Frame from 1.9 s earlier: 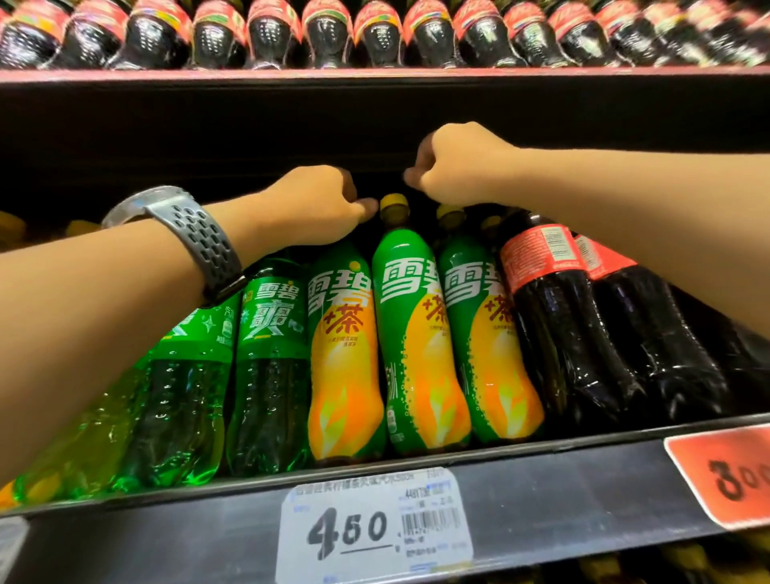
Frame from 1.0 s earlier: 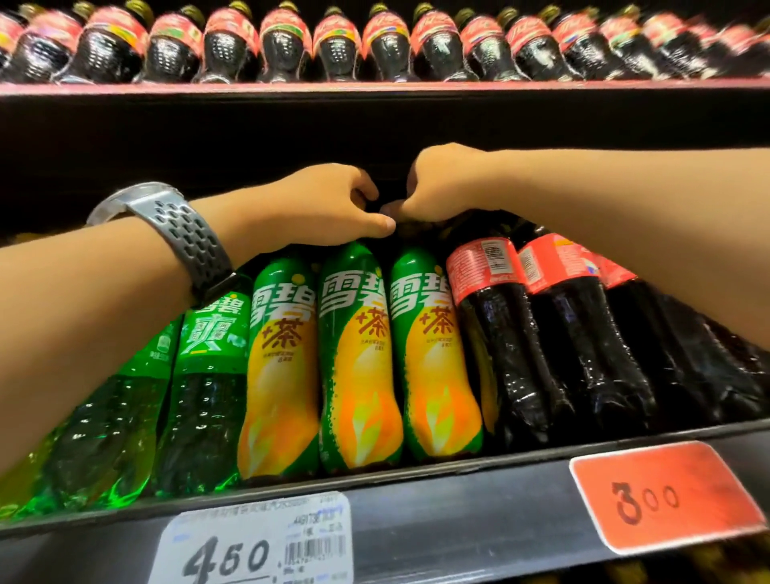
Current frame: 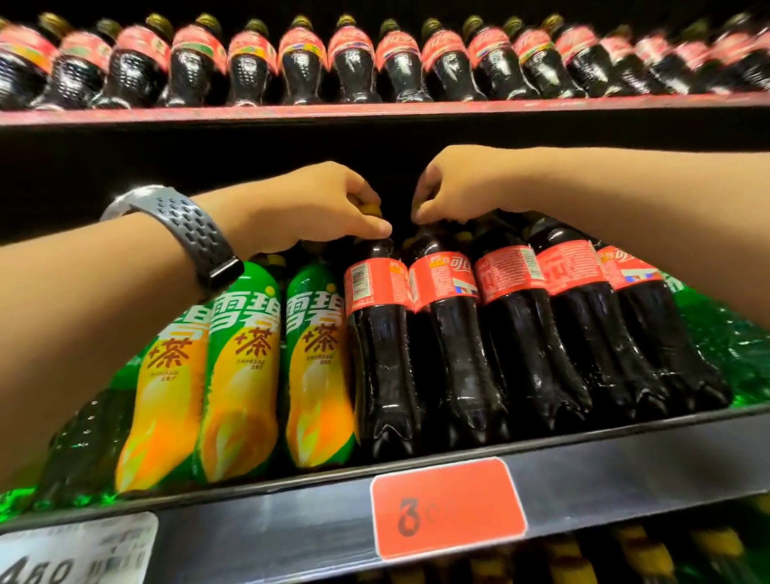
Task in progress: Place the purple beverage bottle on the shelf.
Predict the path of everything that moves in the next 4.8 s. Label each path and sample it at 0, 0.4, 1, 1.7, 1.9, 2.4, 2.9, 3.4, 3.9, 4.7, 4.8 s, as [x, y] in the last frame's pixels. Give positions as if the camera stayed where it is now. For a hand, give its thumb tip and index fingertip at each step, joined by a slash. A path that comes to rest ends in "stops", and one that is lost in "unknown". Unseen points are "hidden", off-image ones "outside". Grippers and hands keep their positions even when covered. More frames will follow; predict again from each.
Coca-Cola bottle: [527, 323] [527, 323] [527, 323] [527, 323] [527, 323] [521, 322] [525, 322] [523, 323] [523, 322] [592, 323] [592, 323]
Coca-Cola bottle: [592, 315] [592, 315] [592, 315] [592, 315] [592, 315] [587, 315] [583, 316] [576, 316] [571, 315] [601, 320] [601, 320]
large green Sprite bottle: [719, 337] [719, 337] [719, 337] [719, 337] [719, 337] [719, 337] [719, 337] [719, 337] [719, 337] [690, 306] [681, 306]
left hand: [398, 230]/[385, 206] [387, 207]/[381, 213] [384, 218]/[388, 210] [451, 186]/[448, 187] [475, 193]/[477, 190] [504, 197]/[478, 210] [504, 195]/[488, 205] [514, 197]/[485, 205] [514, 206]/[482, 208] [631, 210]/[599, 209] [623, 220]/[602, 212]
right hand: [411, 219]/[412, 215] [412, 213]/[421, 215] [415, 217]/[425, 210] [494, 184]/[522, 179] [502, 220]/[546, 198] [508, 204]/[535, 207] [513, 199]/[528, 203] [521, 204]/[524, 205] [525, 205]/[529, 208] [628, 202]/[629, 193] [620, 205]/[626, 192]

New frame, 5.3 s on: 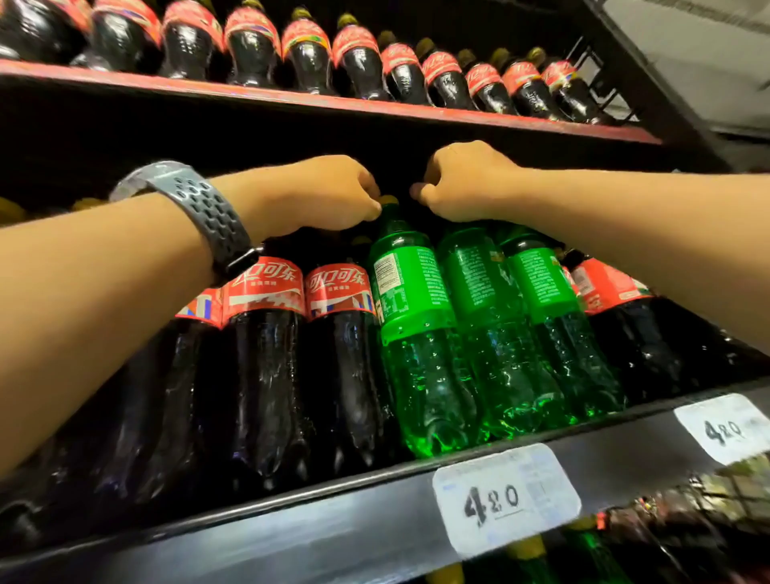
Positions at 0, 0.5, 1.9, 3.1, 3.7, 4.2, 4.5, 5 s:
large green Sprite bottle: [417, 331] [408, 337] [421, 336] [440, 336] [513, 344] stops
large green Sprite bottle: [496, 325] [508, 324] [514, 328] [512, 326] [525, 335] stops
left hand: [381, 207]/[384, 200] [387, 211]/[392, 214] [413, 206]/[386, 208] [407, 202]/[391, 202] [508, 199]/[497, 201] [529, 213]/[494, 216] [505, 207]/[507, 206] [498, 214]/[505, 210]
right hand: [408, 189]/[431, 189] [426, 218]/[456, 209] [432, 208]/[442, 204] [440, 204]/[444, 202] [536, 198]/[525, 200] [508, 236]/[504, 230] [511, 213]/[504, 224] [496, 224]/[493, 225]

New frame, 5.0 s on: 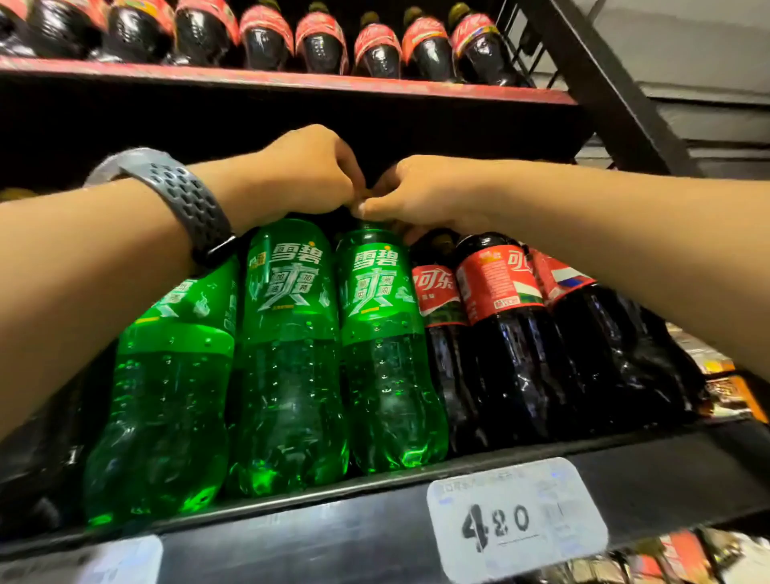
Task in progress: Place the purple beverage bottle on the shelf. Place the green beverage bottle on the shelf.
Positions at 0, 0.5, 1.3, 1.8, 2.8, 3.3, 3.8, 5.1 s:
large Coca-Cola bottle: [511, 328] [511, 328] [500, 324] [495, 326] [503, 327] [503, 327] [503, 327] hidden
left hand: [356, 200]/[369, 195] [420, 200]/[408, 192] [414, 220]/[405, 215] [415, 210]/[403, 209] [508, 244]/[491, 214] outside outside/[480, 537] outside
right hand: [347, 212]/[364, 214] [493, 183]/[491, 186] [464, 207]/[471, 218] [450, 207]/[462, 212] [533, 198]/[517, 189] outside outside outside

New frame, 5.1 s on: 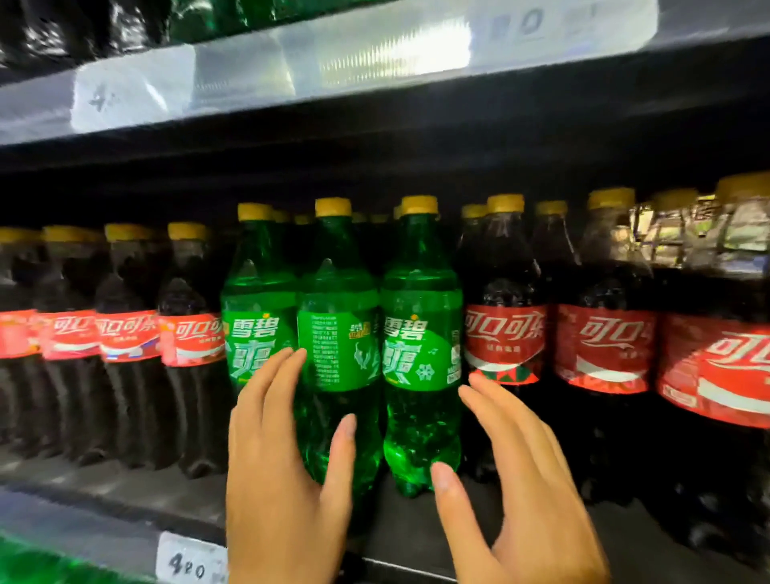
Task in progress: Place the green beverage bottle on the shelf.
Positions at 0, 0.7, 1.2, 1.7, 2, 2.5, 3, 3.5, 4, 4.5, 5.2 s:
green Sprite bottle: [421, 349] [421, 349] [421, 349] [421, 349] [421, 349] [424, 348] [415, 350] [373, 382] stops
Coca-Cola bottle: [195, 352] [195, 352] [195, 352] [195, 352] [195, 352] [195, 352] [195, 352] [195, 352] [186, 346] [193, 346] [154, 344]
left hand: [352, 412]/[302, 350] [308, 427]/[295, 358] [268, 381]/[239, 302] [339, 524]/[364, 439] [339, 519]/[353, 435] [335, 510]/[354, 440] [301, 480]/[319, 421] [125, 405]/[136, 361] [106, 239]/[126, 200] [126, 237]/[149, 232] [111, 234]/[140, 208]
right hand: [432, 476]/[446, 382] [327, 210]/[325, 174] [312, 219]/[321, 201] [312, 204]/[316, 197] [307, 203]/[315, 188] [386, 197]/[411, 208] [369, 183]/[384, 175] [158, 215]/[161, 169] [166, 231]/[178, 209] [177, 235]/[190, 228] [125, 235]/[178, 208]

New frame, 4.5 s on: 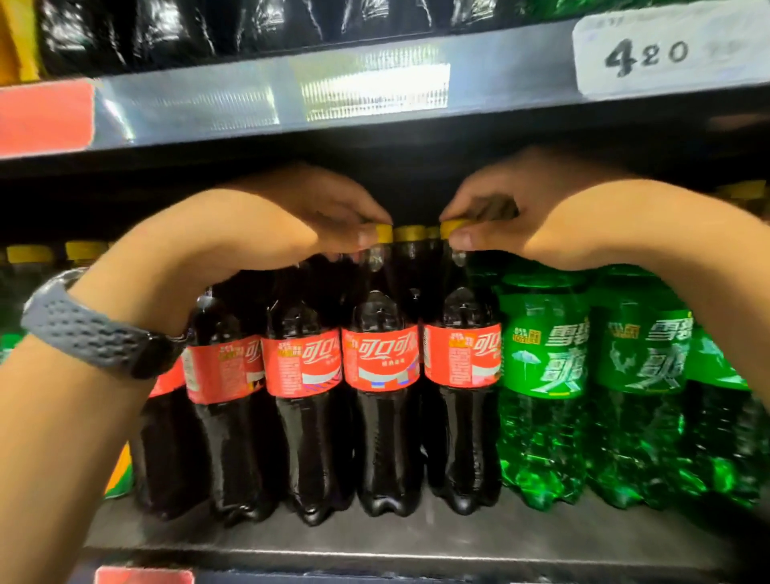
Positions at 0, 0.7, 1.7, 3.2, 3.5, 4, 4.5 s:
Coca-Cola bottle: [463, 365] [454, 366] [430, 374] stops
Coca-Cola bottle: [304, 376] [304, 376] [296, 373] [287, 378] stops
Coca-Cola bottle: [226, 379] [226, 379] [224, 379] [212, 379] [206, 390] stops
Coca-Cola bottle: [166, 421] [166, 421] [166, 421] [166, 421] [166, 421] [160, 377] [161, 376]
green and yellow Sprite tea bottle: [118, 472] [118, 472] [118, 472] [118, 472] [118, 472] [82, 377] [99, 372]
left hand: [377, 242]/[391, 235] [354, 239]/[380, 207] [228, 247]/[226, 239] [195, 249]/[209, 227] [105, 208]/[119, 199] [79, 246]/[89, 244] [103, 249]/[114, 241]
right hand: [446, 237]/[442, 229] [426, 239]/[430, 206] [285, 251]/[270, 231] [171, 244]/[187, 211] [132, 229]/[163, 223] [74, 247]/[159, 230] [92, 253]/[141, 258]

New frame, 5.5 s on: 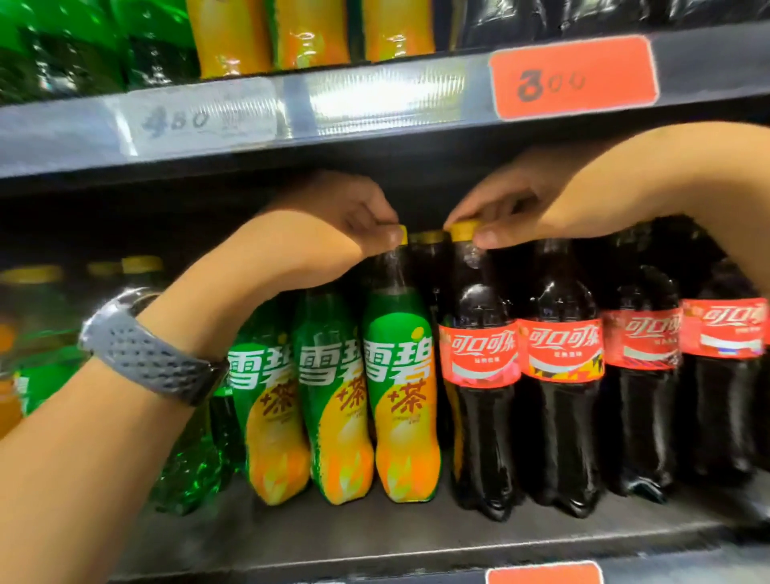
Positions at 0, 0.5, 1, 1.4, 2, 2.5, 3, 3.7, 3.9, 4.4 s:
green and yellow Sprite tea bottle: [401, 367] [400, 369] [404, 369] [402, 374] [390, 391] stops
small green Sprite bottle: [186, 452] [186, 452] [186, 452] [186, 452] [186, 452] [186, 452] [186, 452] [78, 402] [79, 403] [51, 419]
left hand: [402, 233]/[395, 229] [340, 250]/[338, 243] [346, 250]/[349, 237] [341, 252]/[345, 236] [269, 266]/[263, 246] [248, 250]/[249, 233] [256, 266]/[250, 242] [161, 267]/[174, 252] [147, 268]/[166, 253] [107, 275]/[137, 264]
right hand: [474, 244]/[441, 239] [356, 241]/[375, 239] [366, 252]/[379, 237] [364, 254]/[381, 245] [239, 262]/[266, 246] [279, 279]/[327, 270] [266, 282]/[310, 261] [209, 246]/[184, 249] [164, 233]/[195, 241] [182, 265]/[205, 249]

